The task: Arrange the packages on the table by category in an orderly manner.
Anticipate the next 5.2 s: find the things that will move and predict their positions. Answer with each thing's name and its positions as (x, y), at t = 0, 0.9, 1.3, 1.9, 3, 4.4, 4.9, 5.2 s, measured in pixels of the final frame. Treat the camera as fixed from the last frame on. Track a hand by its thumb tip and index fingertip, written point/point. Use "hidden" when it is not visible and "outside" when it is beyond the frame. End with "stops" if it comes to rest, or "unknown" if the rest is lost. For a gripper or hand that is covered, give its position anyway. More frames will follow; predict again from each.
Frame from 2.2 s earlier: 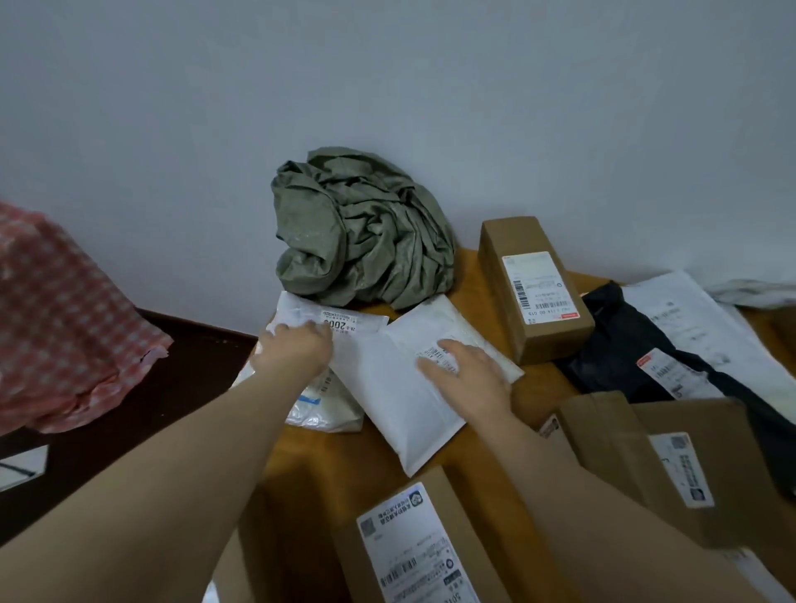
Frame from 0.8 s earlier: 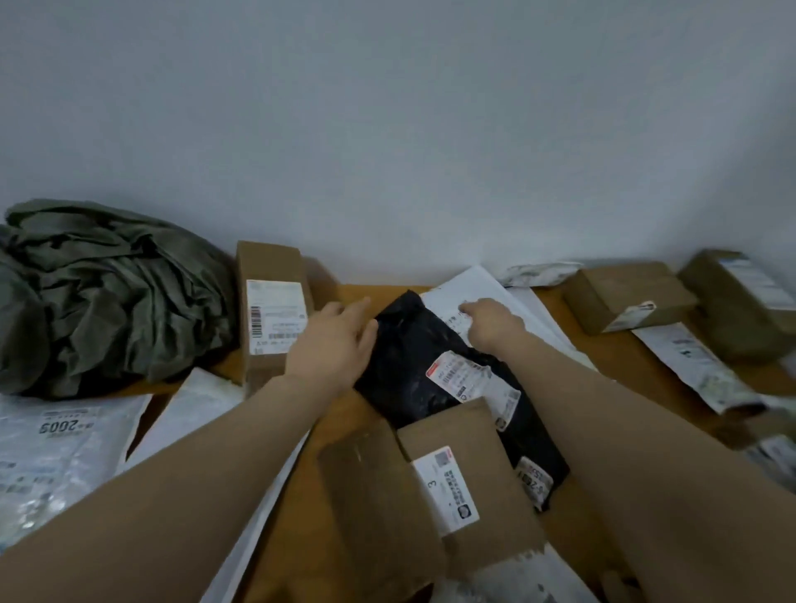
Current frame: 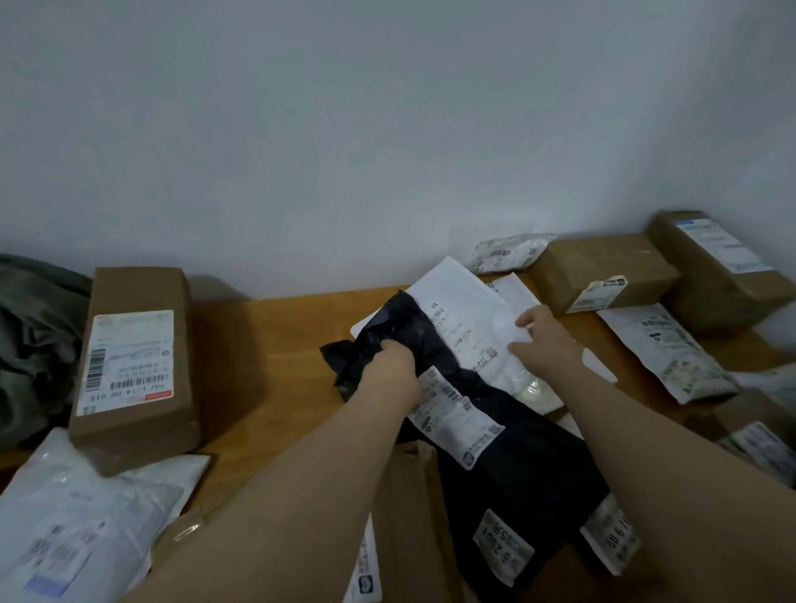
black mailer with red-marked label: (466, 429) (300, 358) (291, 360) stops
white padded mailer with taped end: (466, 323) (405, 334) (402, 332) (398, 317) stops
white padded mailer with tape across middle: (522, 301) (500, 365) (505, 340) stops
small white mailer marked 2005: (510, 252) (510, 252) (488, 257) (550, 247) (479, 475) stops
narrow cardboard box with wraparound label: (603, 272) (603, 272) (603, 272) (603, 272) (603, 272) (563, 271) (576, 259) (592, 261)
taped cardboard box with blue-cornered label: (719, 270) (719, 270) (719, 270) (719, 270) (719, 270) (717, 267) (724, 269) (745, 271)
left hand: (400, 383)/(376, 333) (406, 404)/(419, 355) (424, 373)/(427, 323) (429, 355)/(432, 324) (543, 382)/(521, 352) (591, 240)/(556, 235) (646, 264)/(615, 202) (647, 264)/(598, 229)
right hand: (511, 342)/(520, 325) (542, 326)/(541, 312) (519, 258)/(509, 204) (581, 235)/(575, 234) (651, 386)/(637, 382) (695, 222)/(692, 197) (723, 283)/(747, 238) (736, 283)/(771, 244)

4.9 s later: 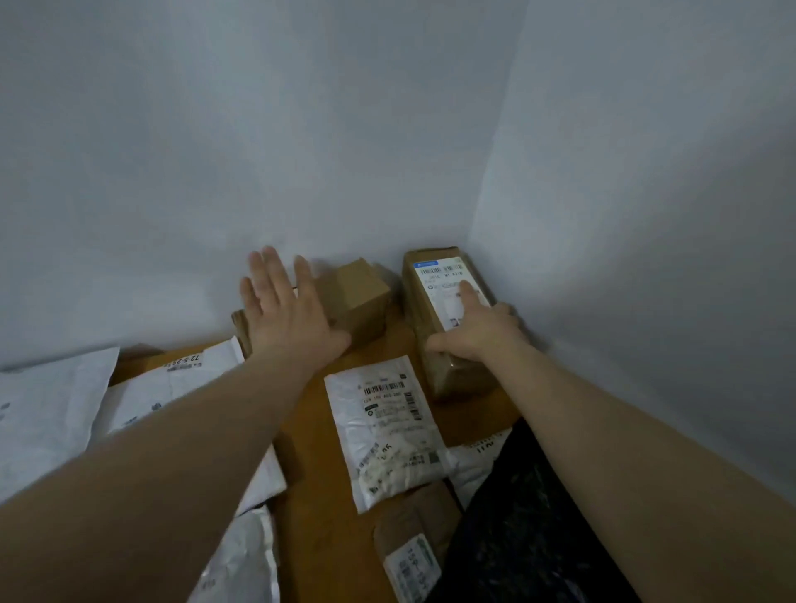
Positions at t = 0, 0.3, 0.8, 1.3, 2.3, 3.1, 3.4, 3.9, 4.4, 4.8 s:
narrow cardboard box with wraparound label: (321, 311) (333, 312) (411, 317) stops
taped cardboard box with blue-cornered label: (450, 317) (471, 318) (494, 315) stops
small white mailer with yellowish tape: (386, 429) (386, 429) (390, 440) (342, 389) (304, 373) stops
tiny cardboard box: (417, 545) (417, 545) (417, 545) (417, 545) (383, 537) (341, 477) stops
large black plastic mailer: (529, 535) (529, 535) (529, 535) (529, 535) outside (529, 586) (418, 508) (406, 478) (476, 533) (508, 546)
white bubble mailer with faint label: (476, 460) (476, 460) (476, 460) (476, 460) (476, 460) (544, 497) (571, 512) outside outside outside
left hand: (343, 326)/(295, 254) (342, 327)/(292, 286) (373, 328)/(381, 337) (326, 369)/(292, 362) (407, 471)/(313, 426) (454, 530)/(447, 508) (349, 467)/(299, 403) outside/(457, 549) outside outside
right hand: (426, 342)/(467, 279) (443, 340)/(490, 285) (393, 315)/(424, 281) (406, 341)/(430, 292) (484, 491)/(463, 511) (634, 542)/(624, 454) (630, 597)/(616, 502) outside outside outside

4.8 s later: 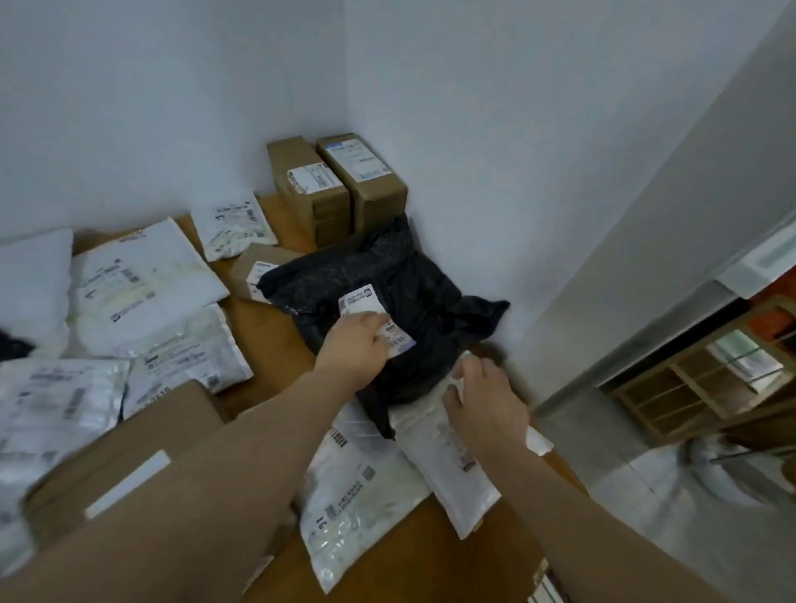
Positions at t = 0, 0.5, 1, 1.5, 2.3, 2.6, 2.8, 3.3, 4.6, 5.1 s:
white padded mailer with taped end: (31, 292) (31, 292) (31, 292) (31, 292) (31, 292) (31, 292) (4, 300) (22, 307) (15, 303) (15, 303)
white padded mailer with tape across middle: (139, 283) (139, 283) (139, 283) (139, 283) (139, 283) (132, 281) (149, 277) (155, 264) stops
small white mailer marked 2005: (56, 410) (56, 410) (56, 410) (56, 410) (85, 427) (75, 427) stops
small white mailer marked 7610: (184, 361) (184, 361) (184, 361) (184, 361) (206, 377) (189, 371) stops
large black plastic mailer: (379, 313) (381, 296) stops
white bubble mailer with faint label: (458, 450) (484, 429) (484, 429) (484, 429) hidden hidden hidden hidden hidden hidden
white plastic mailer with barcodes: (354, 491) (343, 441) (342, 456) (366, 459) (366, 459) (366, 459) hidden hidden hidden hidden
wide flat cardboard box: (131, 466) (145, 510) (173, 535) (194, 537) (224, 493) stops
left hand: (380, 330)/(387, 310) (253, 409)/(209, 375) (276, 485)/(208, 447) (145, 529)/(150, 528) (84, 410)/(67, 380) (55, 343)/(8, 308) (76, 338)/(17, 311) outside outside outside
right hand: (448, 377)/(454, 365) (367, 453)/(347, 407) (328, 530)/(322, 468) (195, 505)/(214, 489) (165, 383)/(182, 375) (115, 328)/(93, 304) (120, 329)/(116, 300) (19, 357)/(1, 331) outside outside

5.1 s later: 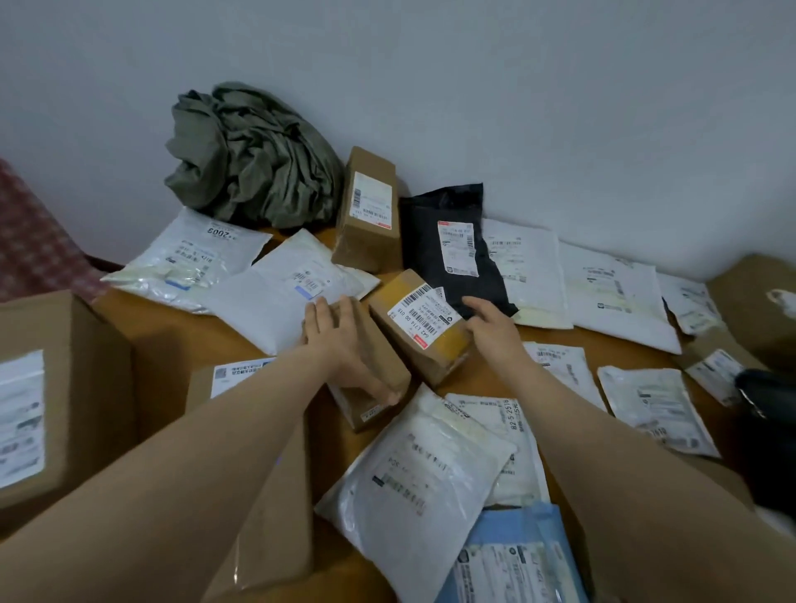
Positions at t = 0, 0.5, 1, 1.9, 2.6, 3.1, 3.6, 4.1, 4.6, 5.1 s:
small cardboard box with red-marked label: (364, 367) (350, 347) (339, 380) (330, 384) (330, 384) (330, 384) (330, 384) (330, 384) (330, 384) (309, 386)
long cardboard box with blue-marked label: (255, 472) (255, 472) (242, 474) (209, 475) (174, 439) (188, 436) (168, 422) (154, 413) stops
large cardboard box with white label: (56, 404) (56, 404) (56, 404) (41, 404) (19, 391) (62, 377) (51, 379) (54, 372) stops
long white bubble mailer: (417, 487) (417, 487) (417, 487) (417, 487) (417, 487) (417, 487) (417, 487) (399, 486) (340, 562) outside
light blue mailer: (512, 559) (512, 559) (512, 559) (512, 559) (512, 559) (512, 559) (512, 559) (512, 559) outside outside
small white mailer marked 2516: (504, 448) (504, 448) (504, 448) (504, 448) (504, 448) (504, 448) (504, 448) (504, 448) (504, 448) (487, 445)
left hand: (394, 396)/(346, 292) (306, 324)/(293, 302) (313, 441)/(227, 363) (96, 463)/outside outside (55, 457)/outside outside (283, 502)/(311, 452) outside/(375, 539) (385, 502)/(373, 435)
right hand: (470, 321)/(463, 298) (329, 386)/(374, 325) (366, 390)/(376, 357) outside/(182, 473) (79, 507)/(156, 412) (71, 502)/(158, 412) (143, 451)/(194, 394) (374, 552)/(392, 525) outside/(477, 568) (474, 535)/(478, 480)

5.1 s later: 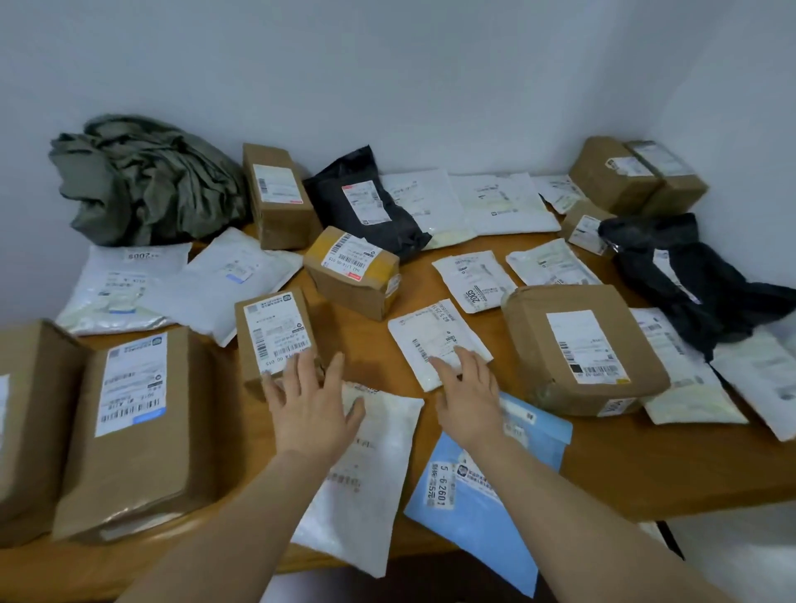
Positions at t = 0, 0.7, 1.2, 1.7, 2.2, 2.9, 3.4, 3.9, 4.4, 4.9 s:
tall cardboard box with red-marked label: (279, 195) (279, 195) (279, 195) (279, 195) (279, 195) (279, 195) (277, 191) (274, 193) (278, 177) (277, 190)
black mailer with red-marked label: (364, 205) (364, 205) (364, 205) (364, 205) (364, 205) (364, 205) (365, 214) (351, 226) (351, 216) (351, 217)
small cardboard box with yellow tape: (352, 270) (352, 270) (352, 270) (352, 270) (352, 270) (327, 270) (327, 290) stops
small cardboard box with red-marked label: (276, 338) (264, 350) (264, 350) (264, 350) (261, 340) (278, 356) (278, 338) stops
long white bubble mailer: (358, 475) (358, 474) (340, 473) (344, 437) stops
light blue mailer: (488, 482) (488, 475) (476, 451) (491, 443) (481, 423) stops
small white mailer marked 2516: (438, 342) (393, 352) stops
left hand: (365, 389)/(340, 351) (380, 464)/(393, 412) (398, 452)/(370, 407) (513, 454)/(502, 410) (318, 339)/(269, 300) (302, 283)/(263, 253) (299, 191)/(251, 159) (314, 207)/(275, 178) (334, 201)/(306, 185) (414, 270)/(388, 236)
right hand: (441, 394)/(433, 359) (475, 448)/(497, 412) (479, 432)/(479, 392) (557, 378)/(578, 386) (381, 285)/(391, 241) (340, 263)/(352, 225) (372, 258)/(372, 213) (352, 255)/(356, 221) (377, 243)/(390, 214) (434, 298)/(445, 266)

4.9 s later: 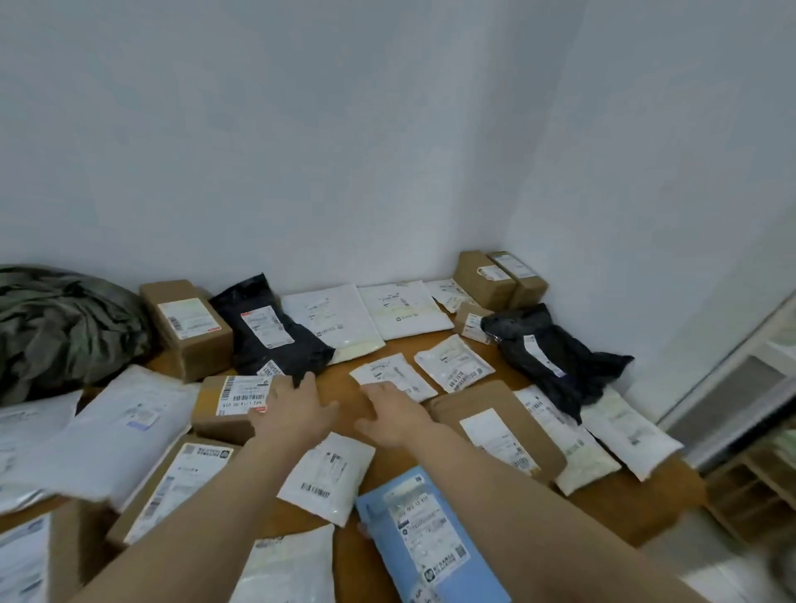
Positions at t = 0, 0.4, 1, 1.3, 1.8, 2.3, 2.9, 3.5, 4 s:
small white mailer marked 2005: (393, 375) (405, 384) (374, 378) stops
small white mailer marked 7610: (453, 363) (460, 359) (471, 370) (471, 370) (471, 370) (471, 370) (458, 351) (463, 363) (463, 363)
tiny cardboard box: (474, 322) (474, 322) (475, 319) (483, 330) (485, 308) (475, 320) stops
large black plastic mailer: (551, 356) (551, 356) (542, 371) (540, 376) (540, 378) (541, 373) (545, 354) (554, 365) (554, 365)
white bubble mailer with faint label: (631, 431) (631, 431) (631, 431) (631, 431) (631, 431) (631, 431) (631, 431) (612, 440) (601, 477)
white plastic mailer with barcodes: (567, 438) (567, 438) (567, 438) (567, 438) (567, 438) (567, 438) (567, 438) (572, 474) (572, 481)
left hand: (335, 398)/(308, 368) (424, 374)/(399, 351) (473, 325)/(476, 299) (482, 326)/(497, 300) (505, 308)/(481, 279) (479, 329)/(473, 300) (516, 354)/(506, 334) (606, 483)/(579, 434) (621, 503)/(582, 441)
right hand: (356, 420)/(362, 386) (455, 382)/(452, 358) (507, 341)/(509, 334) (513, 343)/(513, 333) (513, 333)/(514, 327) (514, 332)/(503, 311) (580, 372)/(571, 364) (620, 447)/(601, 430) (629, 450)/(630, 436)

